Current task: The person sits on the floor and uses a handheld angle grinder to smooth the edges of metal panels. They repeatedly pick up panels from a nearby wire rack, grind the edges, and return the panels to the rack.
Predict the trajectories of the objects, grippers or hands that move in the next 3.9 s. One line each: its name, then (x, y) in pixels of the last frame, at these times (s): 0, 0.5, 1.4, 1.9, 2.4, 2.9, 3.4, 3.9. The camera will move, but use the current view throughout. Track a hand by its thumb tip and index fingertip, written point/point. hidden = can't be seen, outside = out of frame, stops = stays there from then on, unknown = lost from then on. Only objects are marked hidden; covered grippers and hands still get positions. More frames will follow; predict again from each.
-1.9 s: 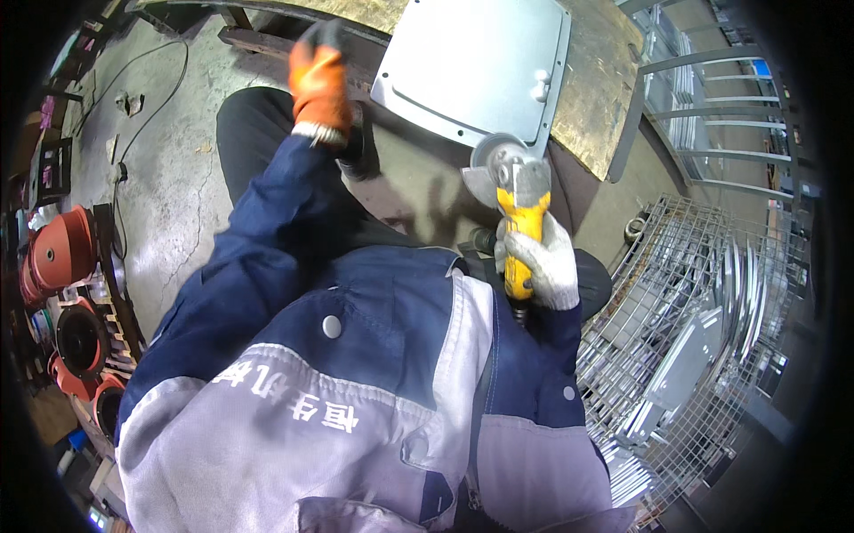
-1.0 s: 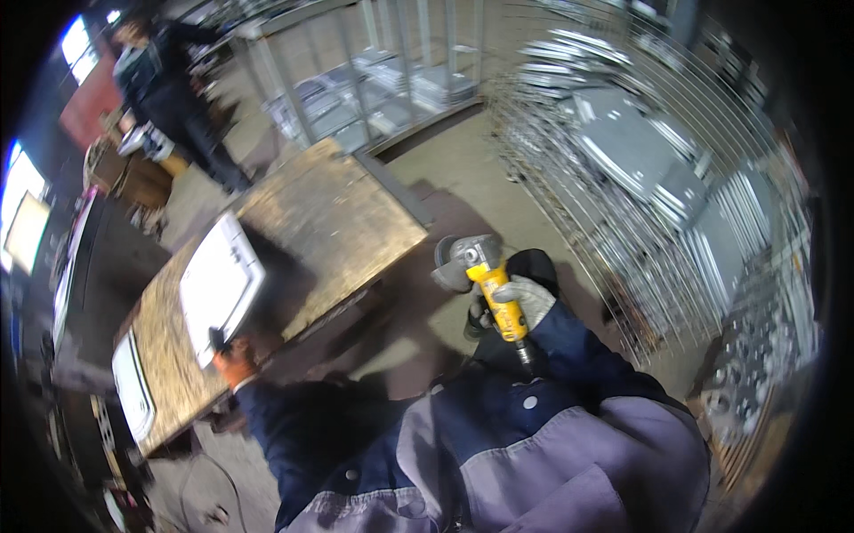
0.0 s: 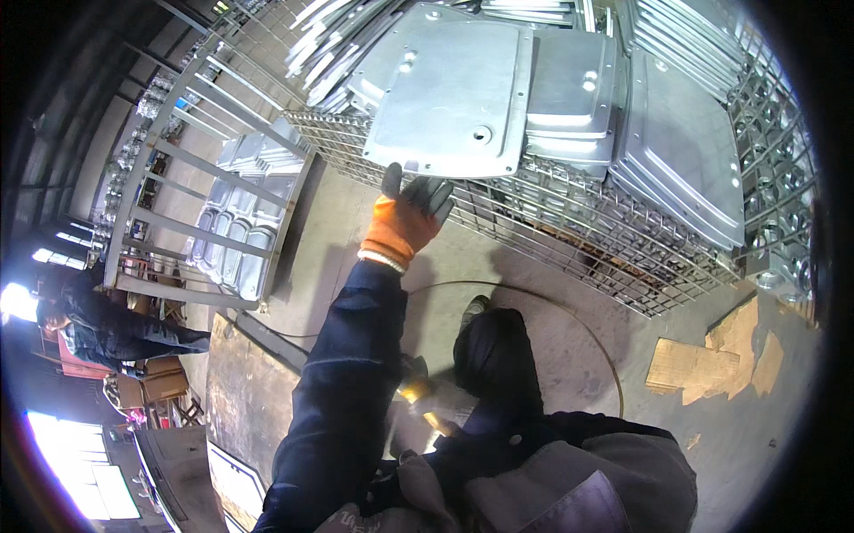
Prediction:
yellow angle grinder: (415, 392) (432, 383) (392, 398) (368, 445) (344, 482) (316, 495) (318, 483) (309, 461)
gray metal panel: (451, 99) (438, 153) (293, 423) (292, 435) stops
left hand: (393, 164)/(434, 169) (348, 179)/(377, 160) (310, 477)/(302, 468) (302, 481)/(313, 479) (297, 493)/(306, 484) (331, 516)/(333, 493) (323, 494)/(331, 475) (305, 473)/(317, 454)
right hand: (415, 401)/(420, 403) (432, 390)/(430, 392) (403, 411)/(400, 405) (379, 461)/(377, 446) (354, 500)/(357, 481) (330, 504)/(326, 491) (330, 493)/(327, 482) (323, 469)/(320, 454)

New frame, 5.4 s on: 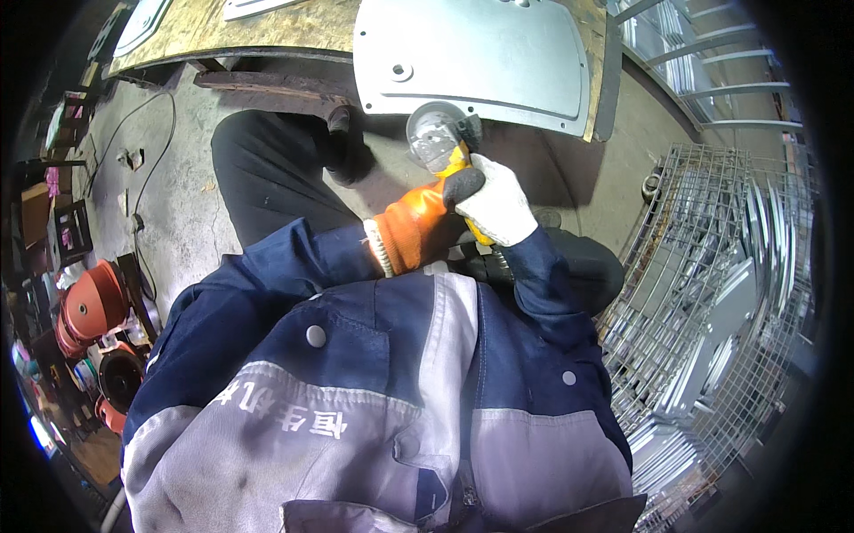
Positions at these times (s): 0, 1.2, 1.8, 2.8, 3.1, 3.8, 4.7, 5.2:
yellow angle grinder: (451, 163) (574, 186) (592, 176) (511, 150) (458, 166) (589, 183) (623, 213) (597, 189)
gray metal panel: (471, 56) (471, 56) (471, 56) (471, 56) (471, 56) (471, 56) (440, 76) (477, 52)
left hand: (481, 199)/(491, 191) (584, 229)/(591, 215) (607, 203)/(606, 205) (529, 176)/(532, 181) (488, 206)/(499, 188) (585, 213)/(587, 209) (380, 95)/(380, 96) (439, 60)/(439, 40)
right hand: (453, 193)/(462, 172) (562, 205)/(565, 193) (579, 199)/(582, 191) (504, 181)/(506, 167) (463, 199)/(457, 176) (580, 198)/(581, 190) (626, 224)/(612, 202) (599, 207)/(578, 181)

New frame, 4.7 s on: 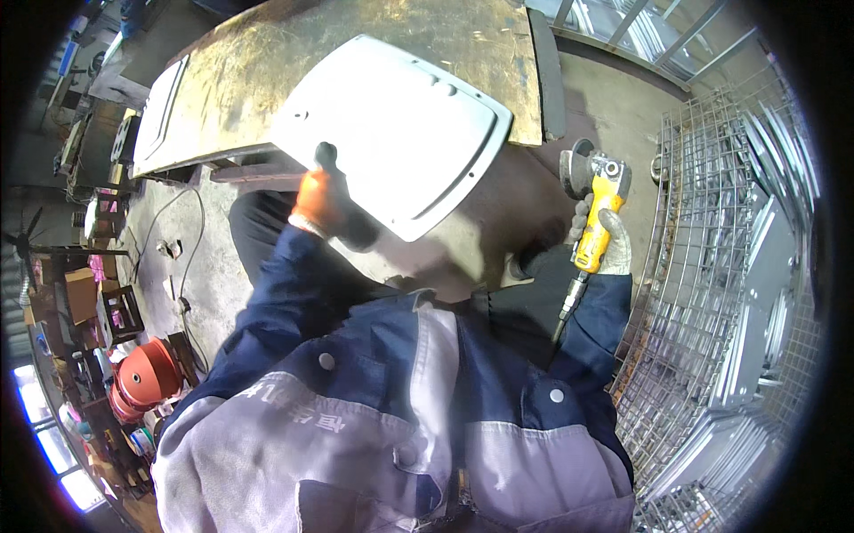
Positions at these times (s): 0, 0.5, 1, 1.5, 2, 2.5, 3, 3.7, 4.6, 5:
yellow angle grinder: (602, 203) (548, 187) (378, 197) (472, 193) (471, 209) (394, 216) (540, 205) (577, 220) (523, 256) (467, 238)
gray metal panel: (392, 133) (414, 100) (414, 100) (414, 100) (414, 100) (414, 100) (414, 100) (370, 112) (376, 112) (412, 120)
left hand: (347, 165)/(350, 166) (356, 126)/(359, 107) (370, 210)/(407, 210) (485, 252)/(495, 206) (482, 277)/(490, 236) (414, 232)/(430, 228) (551, 235)/(556, 232) (347, 174)/(364, 154) (289, 146)/(311, 145) (294, 127)/(320, 133)
right hand: (605, 212)/(588, 196) (552, 204)/(531, 186) (384, 222)/(390, 206) (475, 221)/(473, 202) (476, 247)/(476, 223) (406, 246)/(411, 231) (534, 234)/(541, 223) (572, 243)/(564, 217) (524, 294)/(512, 258) (460, 274)/(461, 247)

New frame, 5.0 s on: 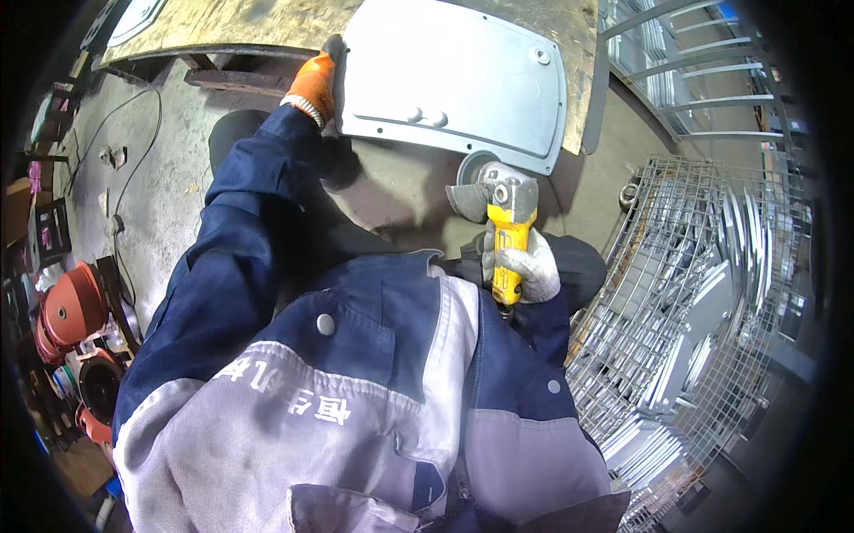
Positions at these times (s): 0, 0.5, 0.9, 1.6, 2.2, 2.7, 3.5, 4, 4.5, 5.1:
yellow angle grinder: (510, 221) (482, 193) (403, 121) (480, 157) (582, 208) (359, 138) (529, 203) (584, 238) (579, 233) (576, 234)
gray metal panel: (454, 80) (462, 71) (465, 67) (465, 67) (465, 67) (465, 67) (465, 67) (471, 64) (435, 60) (402, 55)
left hand: (331, 41)/(352, 57) (339, 68)/(362, 72) (376, 134)/(422, 140) (483, 172)/(499, 190) (582, 213)/(571, 242) (366, 155)/(390, 148) (539, 217)/(537, 231) (482, 126)/(500, 129) (385, 88)/(394, 103) (336, 92)/(337, 83)
right hand: (502, 255)/(494, 226) (467, 219)/(469, 194) (396, 146)/(398, 130) (478, 182)/(476, 161) (568, 222)/(568, 206) (368, 161)/(366, 151) (516, 224)/(525, 210) (584, 246)/(574, 228) (579, 242)/(569, 224) (576, 245)/(564, 224)

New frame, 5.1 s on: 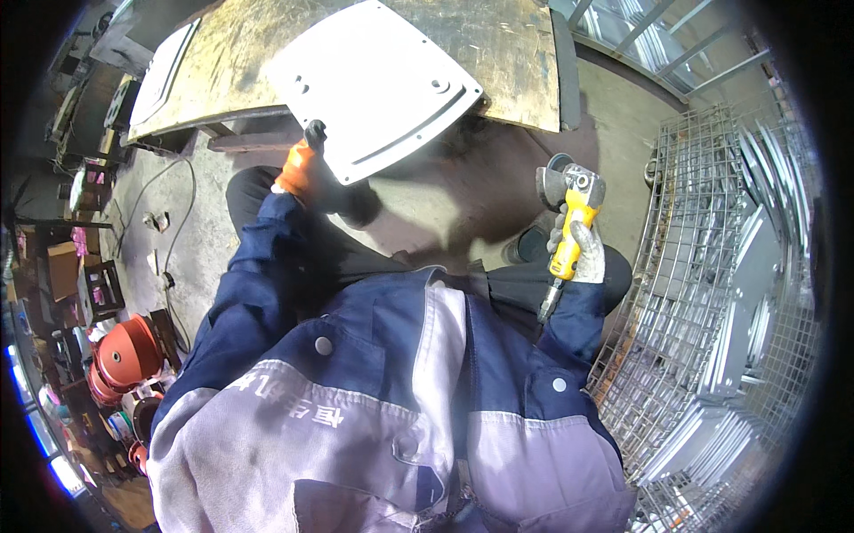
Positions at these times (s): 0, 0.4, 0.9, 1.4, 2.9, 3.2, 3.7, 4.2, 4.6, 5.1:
yellow angle grinder: (578, 212) (503, 201) (380, 153) (442, 139) (491, 153) (349, 147) (358, 160) (445, 180) (530, 188) (537, 200)
gray metal panel: (374, 89) (395, 73) (395, 71) (395, 71) (395, 71) (395, 71) (395, 71) (395, 71) (395, 71) (376, 58)
left hand: (326, 134)/(328, 127) (316, 95)/(334, 100) (356, 175)/(398, 180) (431, 152)/(469, 160) (482, 163)/(501, 190) (344, 165)/(378, 167) (351, 173)/(383, 167) (447, 189)/(464, 196) (472, 176)/(487, 166) (335, 109)/(372, 104)
right hand: (578, 223)/(565, 206) (498, 224)/(497, 207) (381, 175)/(383, 163) (449, 164)/(446, 149) (494, 171)/(497, 157) (358, 170)/(356, 151) (370, 180)/(368, 162) (455, 206)/(456, 177) (516, 200)/(519, 193) (543, 215)/(522, 201)

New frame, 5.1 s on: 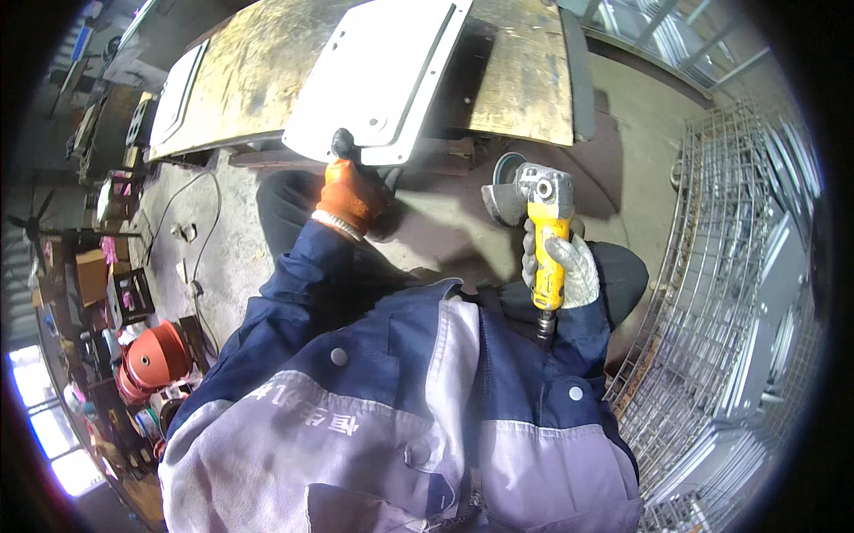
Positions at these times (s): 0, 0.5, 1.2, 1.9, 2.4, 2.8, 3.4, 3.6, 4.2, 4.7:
yellow angle grinder: (546, 223) (440, 219) (447, 143) (556, 233) (565, 262) (583, 269) (610, 344) (612, 343) (607, 357) (604, 369)
gray metal panel: (376, 77) (360, 81) (359, 80) (323, 23) (293, 17) (440, 79) (440, 79) hidden hidden hidden
left hand: (340, 133)/(376, 125) (329, 132)/(352, 128) (332, 141)/(364, 132) (303, 107)/(297, 80) outside (693, 164)/(689, 176) (730, 423)/(714, 427) (719, 435)/(702, 428) (706, 452)/(709, 447) (710, 459)/(711, 452)
right hand: (551, 239)/(531, 223) (442, 245)/(435, 226) (446, 160)/(442, 157) (560, 253)/(541, 231) (559, 262)/(544, 257) (577, 270)/(563, 262) (616, 343)/(603, 332) (617, 341)/(604, 329) (619, 348)/(609, 336) (618, 359)/(609, 346)

